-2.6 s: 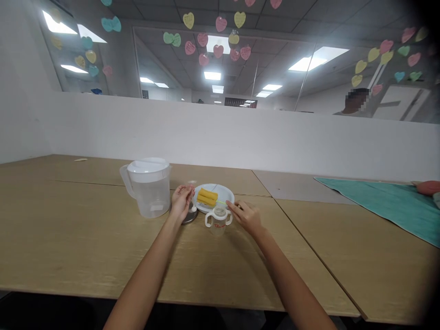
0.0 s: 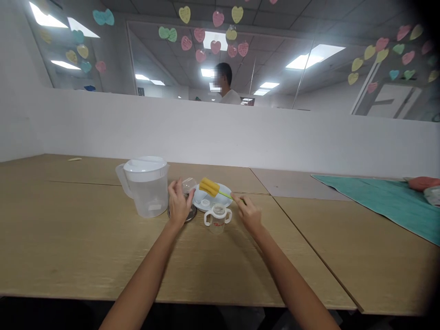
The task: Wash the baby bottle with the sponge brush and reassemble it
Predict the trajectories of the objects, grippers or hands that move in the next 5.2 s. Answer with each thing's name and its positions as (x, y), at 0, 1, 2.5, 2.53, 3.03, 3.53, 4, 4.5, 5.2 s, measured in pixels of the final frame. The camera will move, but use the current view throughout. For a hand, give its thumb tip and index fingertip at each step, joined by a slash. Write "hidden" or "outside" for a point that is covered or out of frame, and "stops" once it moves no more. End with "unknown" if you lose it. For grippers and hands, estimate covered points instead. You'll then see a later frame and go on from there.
yellow sponge brush with green handle: (217, 191) (223, 186) (212, 197) (212, 197) (225, 189) (227, 187) (231, 188) (228, 185) (219, 190)
clear dome bottle cap: (189, 186) (186, 199) (192, 194) (193, 195) (191, 192) (184, 199) stops
white screw collar ring: (206, 203) (206, 203) (206, 203) (206, 203) (206, 203) (206, 203) (204, 200) (198, 195) (189, 192)
left hand: (191, 191)/(181, 178) (183, 202)/(187, 195) (197, 197)/(198, 197) (196, 197)/(198, 197) (192, 197)/(194, 196) (189, 210)/(188, 211) (207, 201)/(204, 203) (198, 193)/(197, 201) (188, 194)/(187, 196)
right hand: (243, 203)/(231, 194) (244, 202)/(236, 192) (237, 206)/(227, 199) (237, 206)/(227, 200) (245, 202)/(238, 195) (247, 202)/(240, 194) (247, 201)/(247, 191) (241, 195)/(239, 194) (235, 198)/(236, 196)

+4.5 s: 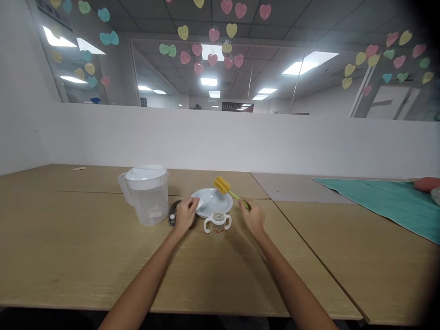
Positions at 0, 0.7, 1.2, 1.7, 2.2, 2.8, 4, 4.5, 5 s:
yellow sponge brush with green handle: (228, 191) (215, 201) (224, 200) (227, 198) (222, 199) (225, 193) (216, 205) (241, 204) (235, 211)
clear baby bottle with white handles: (217, 225) (217, 225) (217, 225) (217, 225) (217, 225) (218, 231) (197, 199) (197, 197) (214, 226)
white screw collar ring: (198, 202) (189, 199) (186, 213) (183, 218) stops
left hand: (198, 199)/(197, 208) (188, 201)/(188, 203) (188, 212)/(186, 213) (185, 207)/(187, 202) (215, 225)/(212, 207) (225, 235)/(222, 220) (202, 204)/(207, 192) (201, 196)/(194, 191) (222, 234)/(218, 217)
right hand: (241, 200)/(240, 200) (236, 204)/(237, 202) (239, 204)/(239, 203) (241, 204)/(241, 202) (241, 204)/(240, 202) (243, 202)/(239, 201) (243, 210)/(239, 207) (252, 211)/(251, 213) (243, 219)/(246, 221)

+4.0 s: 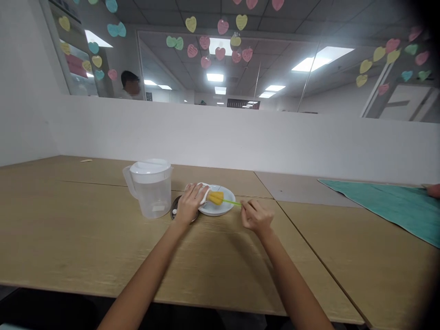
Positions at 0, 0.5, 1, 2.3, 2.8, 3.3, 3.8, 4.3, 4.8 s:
yellow sponge brush with green handle: (223, 200) (244, 201) (240, 207) (239, 201) stops
clear baby bottle with white handles: (199, 194) (200, 192) (215, 221) stops
clear nipple with weighted straw: (175, 211) (175, 211) (175, 211) (181, 206) (183, 184) (200, 185) (201, 194) stops
thin wire straw brush: (209, 199) (209, 199) (209, 199) (210, 196) (228, 190) (227, 171) (205, 169) (208, 174) (204, 179)
left hand: (205, 199)/(210, 188) (204, 191)/(197, 186) (224, 230)/(220, 212) (196, 211)/(186, 211) (188, 197)/(187, 190) (197, 192)/(196, 189) (203, 196)/(205, 194) stops
right hand: (245, 207)/(242, 204) (254, 208)/(253, 210) (245, 216)/(247, 218) (221, 194)/(216, 194) (236, 190)/(232, 189) (232, 175)/(229, 173) (214, 176)/(215, 173) (209, 180)/(212, 178) (206, 186)/(206, 185)

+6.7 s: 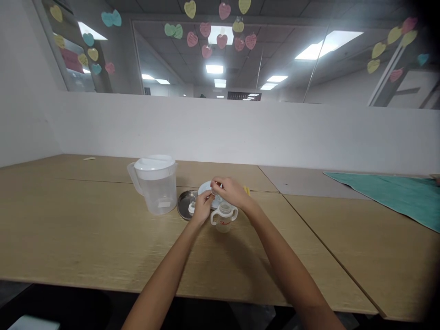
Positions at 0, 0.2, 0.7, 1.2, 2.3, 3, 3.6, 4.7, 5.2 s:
clear nipple with weighted straw: (213, 195) (213, 195) (212, 195) (213, 192) (212, 193) (213, 197) (212, 198) (218, 198) (222, 176)
thin wire straw brush: (214, 187) (214, 187) (215, 187) (216, 187) (220, 179) (235, 187) (229, 191) (214, 195) (214, 195)
left hand: (216, 194)/(219, 198) (217, 194)/(219, 199) (214, 191)/(217, 199) (215, 191)/(218, 189) (215, 192)/(216, 190) (213, 196)/(214, 195) (212, 195)/(213, 194) (190, 204)/(196, 200) (191, 203)/(193, 201)
right hand: (213, 183)/(214, 191) (213, 182)/(215, 193) (210, 189)/(212, 199) (214, 183)/(213, 182) (230, 164)/(231, 172) (245, 175)/(243, 175) (243, 185)/(241, 185) (222, 200)/(220, 201) (222, 176)/(219, 177)

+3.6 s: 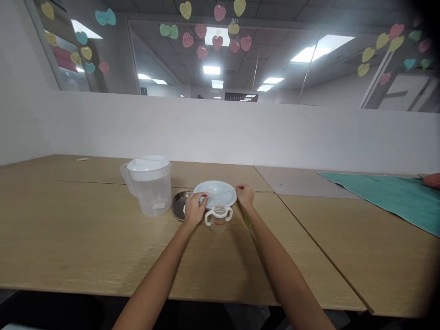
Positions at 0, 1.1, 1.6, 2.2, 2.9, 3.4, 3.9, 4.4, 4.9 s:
white screw collar ring: (185, 209) (190, 209) (189, 205) (184, 194) (195, 196) (196, 195) (204, 195) (219, 192) (217, 207)
clear nipple with weighted straw: (207, 199) (213, 199) (217, 178) (219, 194) (196, 197) (192, 195) (198, 195) (218, 188) (218, 200)
thin wire straw brush: (224, 192) (209, 197) (209, 197) (209, 197) hidden hidden hidden hidden hidden
left hand: (207, 197)/(208, 196) (185, 206)/(191, 202) (186, 204)/(188, 203) (182, 197)/(182, 193) (188, 198)/(188, 195) (186, 196)/(186, 194) (193, 200)/(194, 198) (219, 219)/(212, 196) (217, 220)/(211, 196)
right hand: (238, 186)/(236, 186) (217, 201)/(215, 203) (216, 178)/(214, 178) (221, 205)/(215, 191) (193, 204)/(186, 192) (192, 200)/(187, 189) (201, 206)/(198, 198) (212, 192)/(216, 188) (219, 202)/(216, 199)

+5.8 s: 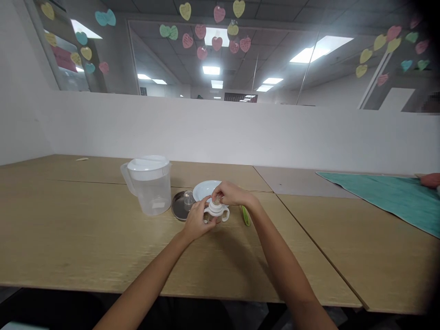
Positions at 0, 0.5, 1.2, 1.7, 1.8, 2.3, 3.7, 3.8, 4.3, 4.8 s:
clear dome bottle cap: (188, 199) (188, 199) (188, 199) (188, 199) (188, 199) (187, 201) (217, 201) stops
left hand: (215, 218)/(212, 197) (215, 218)/(212, 197) (215, 219)/(211, 197) (215, 218)/(209, 195) (215, 218)/(207, 194) (191, 203)/(189, 193) (217, 207)/(211, 193) (216, 208)/(211, 193) (216, 209)/(211, 194) (210, 209)/(201, 191)
right hand: (223, 200)/(214, 203) (220, 201)/(212, 205) (209, 207)/(211, 194) (208, 201)/(215, 195) (206, 201)/(216, 195) (225, 201)/(226, 200) (224, 207)/(222, 199) (223, 207)/(221, 200) (222, 208)/(220, 204) (224, 206)/(224, 207)

